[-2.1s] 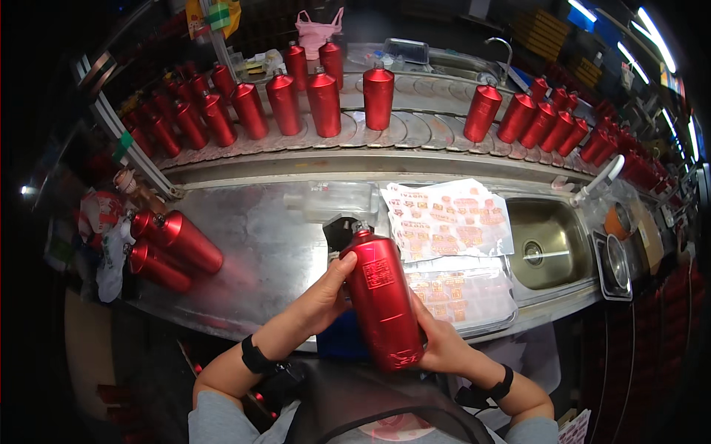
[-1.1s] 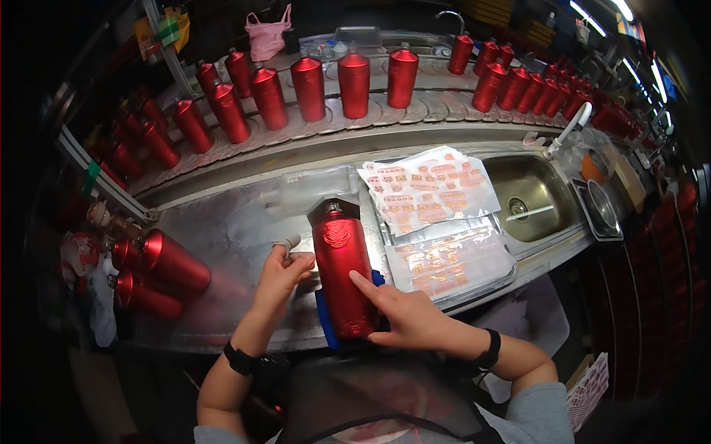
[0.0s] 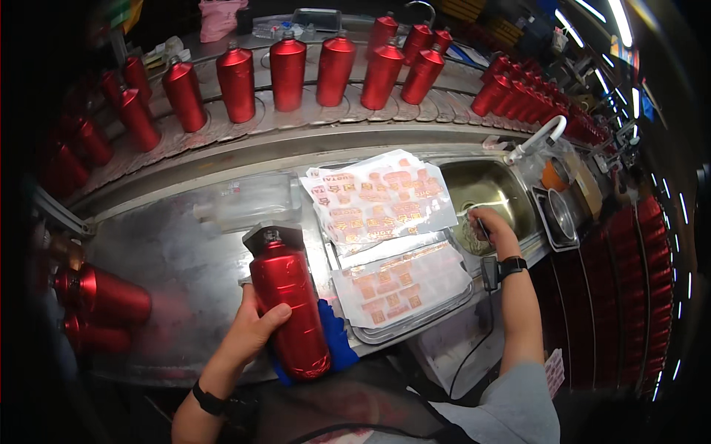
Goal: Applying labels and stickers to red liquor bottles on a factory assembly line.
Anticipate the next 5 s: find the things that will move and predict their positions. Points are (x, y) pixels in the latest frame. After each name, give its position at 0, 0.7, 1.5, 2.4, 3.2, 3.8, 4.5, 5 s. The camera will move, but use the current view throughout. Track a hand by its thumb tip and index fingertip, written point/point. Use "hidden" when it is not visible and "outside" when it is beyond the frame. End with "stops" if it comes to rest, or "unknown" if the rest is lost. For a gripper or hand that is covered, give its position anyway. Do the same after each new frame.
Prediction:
red liquor bottle: (289, 307) (265, 306) (254, 301) (235, 296) (235, 290) (241, 288) stops
blue squeegee card: (481, 230) (450, 207) (407, 276) hidden hidden hidden hidden hidden
large gold-lettered brand decal: hidden hidden (357, 244) (236, 275) (237, 276) (244, 277) stops
left hand: (286, 304)/(274, 277) (260, 305)/(253, 272) (244, 307)/(236, 264) (223, 286)/(213, 254) (229, 296)/(221, 256) (235, 287)/(229, 257) stops
right hand: (467, 214)/(470, 219) (438, 187)/(444, 187) (383, 237)/(378, 224) (257, 263)/(261, 244) (231, 254)/(245, 237) (250, 294)/(265, 251) (260, 258)/(265, 232) (238, 250)/(253, 236)

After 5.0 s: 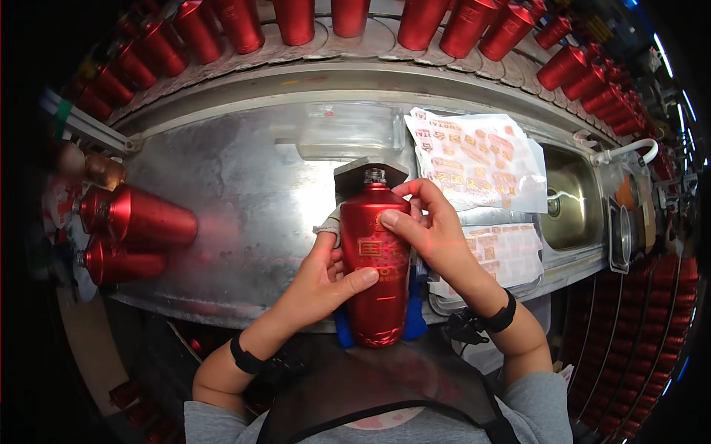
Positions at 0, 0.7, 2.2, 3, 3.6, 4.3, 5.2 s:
left hand: (376, 273)/(354, 215) (369, 240)/(347, 197) (365, 243)/(349, 202) (365, 256)/(350, 212) (363, 267)/(350, 215) (371, 275)/(352, 216) (375, 269)/(358, 214)
right hand: (381, 217)/(395, 196) (382, 244)/(397, 195) (395, 246)/(403, 197) (400, 247)/(409, 195) (407, 265)/(417, 203) (400, 271)/(418, 202) (399, 265)/(417, 203)

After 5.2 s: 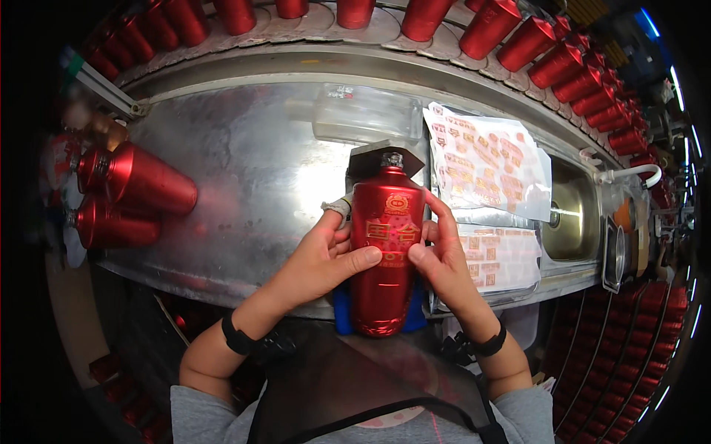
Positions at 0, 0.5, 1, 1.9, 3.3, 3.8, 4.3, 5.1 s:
left hand: (380, 252)/(366, 197) (388, 258)/(364, 193) (378, 229)/(357, 183) (374, 219)/(367, 182) (392, 191)/(388, 177) (404, 195)/(393, 179) (388, 193)/(389, 175) (406, 217)/(391, 177)
right hand: (403, 252)/(425, 193) (400, 255)/(424, 190) (410, 232)/(418, 189) (409, 227)/(419, 190) (407, 200)/(414, 193) (414, 200)/(417, 193) (406, 201)/(415, 194) (407, 216)/(416, 189)

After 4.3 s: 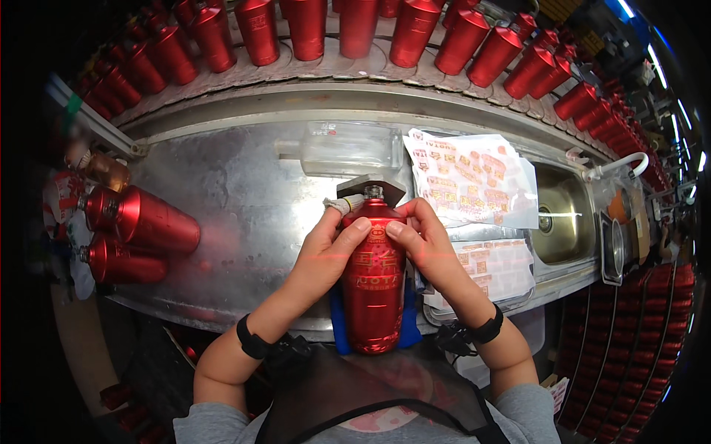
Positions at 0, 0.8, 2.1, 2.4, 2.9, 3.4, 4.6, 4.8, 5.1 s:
red liquor bottle: (373, 275) (377, 275) (362, 268) (357, 270) (358, 259) (357, 265) (357, 269) (365, 266) (359, 273)
blue squeegee card: hidden hidden (373, 262) (359, 246) (311, 306) (360, 303) (414, 251) (422, 255) (414, 260)
large gold-lettered brand decal: (377, 260) (381, 260) (362, 246) (360, 247) (361, 244) (359, 244) (358, 246) (369, 243) (370, 250)
left hand: (366, 221)/(367, 204) (383, 241)/(370, 206) (329, 284)/(329, 224) (317, 280)/(324, 228) (309, 263)/(323, 224) (336, 258)/(330, 221) (344, 266)/(331, 220) (362, 274)/(368, 229) (367, 280)/(382, 254)
right hand: (384, 226)/(394, 218) (387, 240)/(395, 214) (390, 283)/(377, 268) (373, 261)/(354, 244) (331, 318)/(309, 303) (370, 303)/(361, 290) (415, 239)/(430, 239) (420, 242)/(432, 239) (410, 252)/(421, 248)

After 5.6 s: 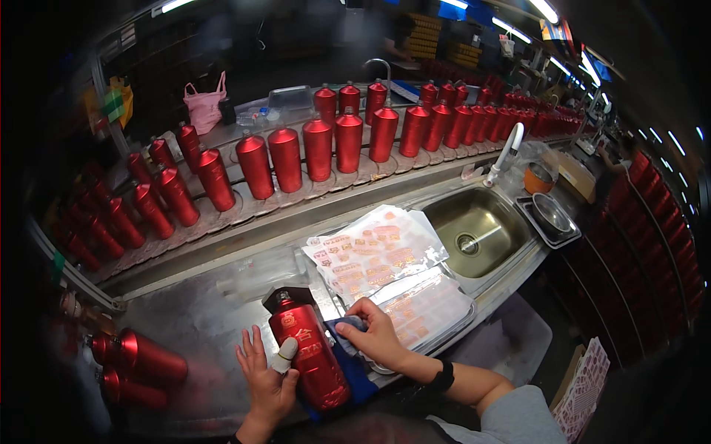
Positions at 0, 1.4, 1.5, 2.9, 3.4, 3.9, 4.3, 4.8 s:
red liquor bottle: (310, 353) (250, 368) (247, 367) (211, 354) (211, 354) (204, 351) (212, 352) (215, 351)
blue squeegee card: (347, 331) (261, 357) (261, 352) (375, 336) (388, 323) hidden hidden hidden
large gold-lettered brand decal: (299, 339) (230, 351) (228, 351) (193, 337) (193, 337) (190, 333) (198, 334) (201, 332)
left hand: (300, 368)/(296, 346) (227, 372)/(230, 348) (224, 367)/(229, 343) (180, 370)/(183, 348) (182, 369)/(183, 347) (183, 374)/(181, 339) (205, 380)/(185, 340) (204, 381)/(187, 341)
right hand: (336, 328)/(346, 321) (256, 348)/(264, 341) (255, 346)/(263, 338) (360, 317)/(378, 302) (378, 294)/(390, 295) (200, 379)/(200, 370) (196, 357)/(202, 351) (212, 381)/(228, 363)

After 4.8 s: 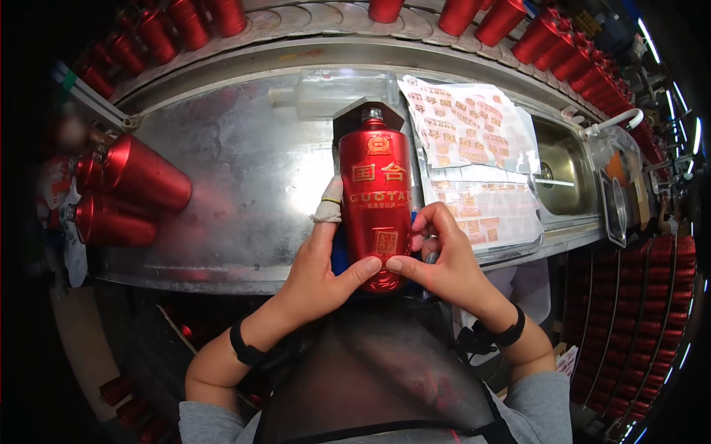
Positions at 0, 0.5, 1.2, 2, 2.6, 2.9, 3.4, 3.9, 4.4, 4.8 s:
blue squeegee card: hidden hidden hidden hidden hidden hidden hidden hidden (427, 244) (386, 284)
right hand: (390, 260)/(418, 229) (391, 251)/(419, 229) (386, 239)/(421, 230) (395, 249)/(424, 232) (407, 235)/(426, 234) (403, 258)/(423, 240) (403, 262)/(426, 242) (394, 250)/(421, 244) (416, 252)/(426, 226) (398, 305)/(387, 300)

